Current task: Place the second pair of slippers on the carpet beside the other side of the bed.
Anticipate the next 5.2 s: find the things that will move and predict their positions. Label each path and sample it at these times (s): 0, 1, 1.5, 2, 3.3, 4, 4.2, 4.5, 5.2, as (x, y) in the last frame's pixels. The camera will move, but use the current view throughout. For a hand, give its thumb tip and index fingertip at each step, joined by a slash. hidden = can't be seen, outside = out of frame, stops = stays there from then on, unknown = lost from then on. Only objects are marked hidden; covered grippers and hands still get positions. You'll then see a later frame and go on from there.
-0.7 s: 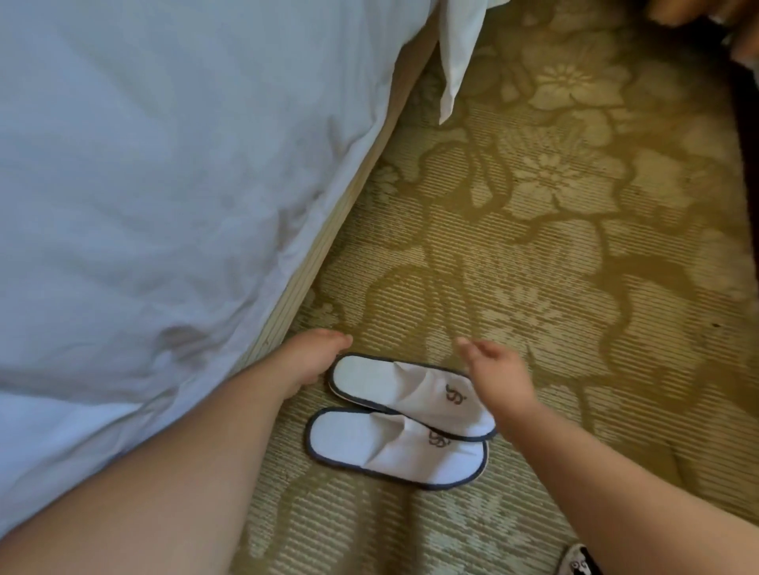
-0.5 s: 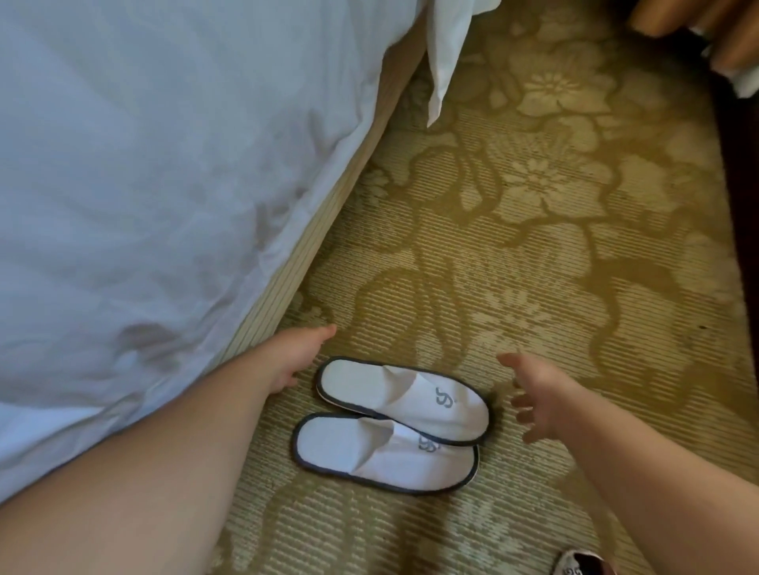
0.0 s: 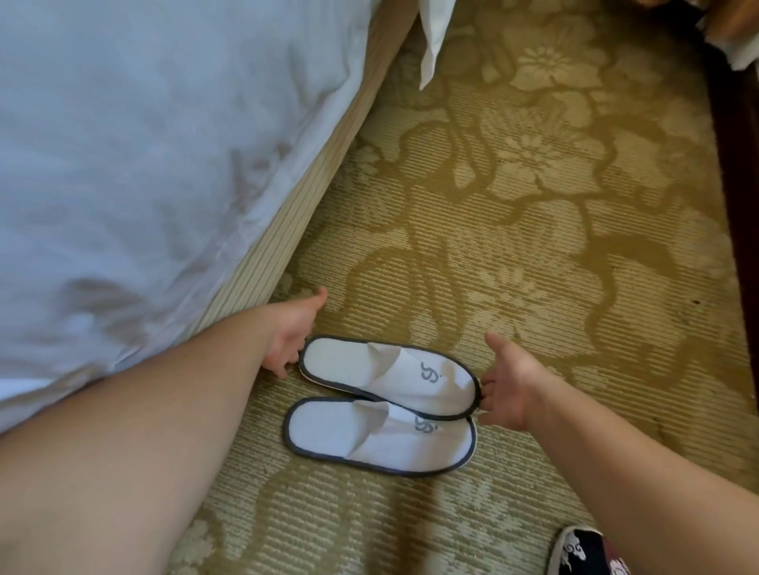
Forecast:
white slipper with dark trim: (390, 376) (379, 348) (378, 348) (375, 347) (375, 347) (375, 347) (375, 347) (375, 347) (377, 340)
white slipper with dark trim: (379, 436) (379, 436) (379, 436) (379, 437) (364, 405) stops
left hand: (331, 285)/(309, 324) (320, 261)/(310, 287) (317, 264)/(300, 292) (331, 340)/(288, 380) (321, 301)/(296, 328) (314, 298)/(289, 329) (313, 300)/(288, 329) (312, 299)/(287, 330) (314, 261)/(301, 289)
right hand: (483, 334)/(484, 376) (465, 316)/(468, 352) (464, 319)/(473, 354) (468, 364)/(466, 394) (469, 372)/(462, 401) (463, 369)/(461, 398) (465, 366)/(465, 397) (460, 369)/(461, 400) (465, 290)/(479, 330)

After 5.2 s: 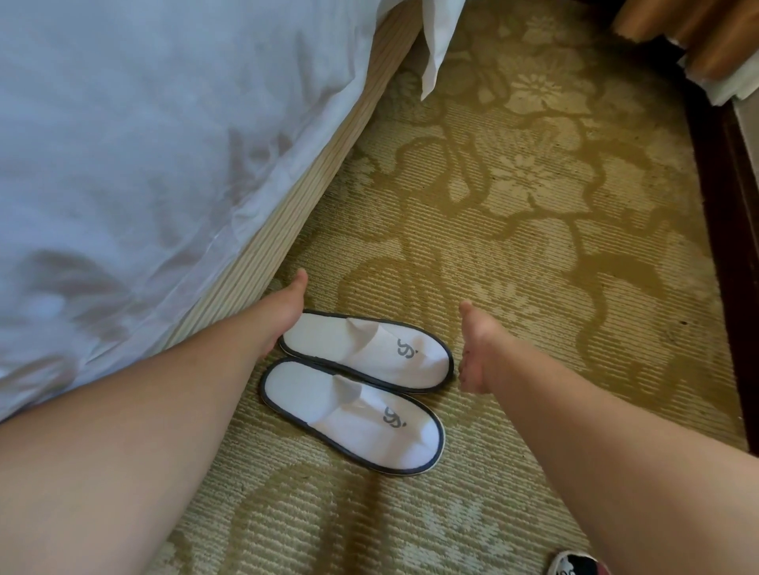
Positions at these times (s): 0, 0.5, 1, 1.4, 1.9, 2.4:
left hand: (306, 266)/(290, 296) (309, 265)/(292, 295) (316, 261)/(299, 297) (316, 266)/(298, 297) (310, 285)/(287, 303) (313, 312)/(269, 331)
right hand: (459, 301)/(472, 343) (455, 308)/(467, 347) (458, 311)/(468, 352) (460, 320)/(464, 360) (454, 341)/(465, 386) (449, 385)/(454, 419)

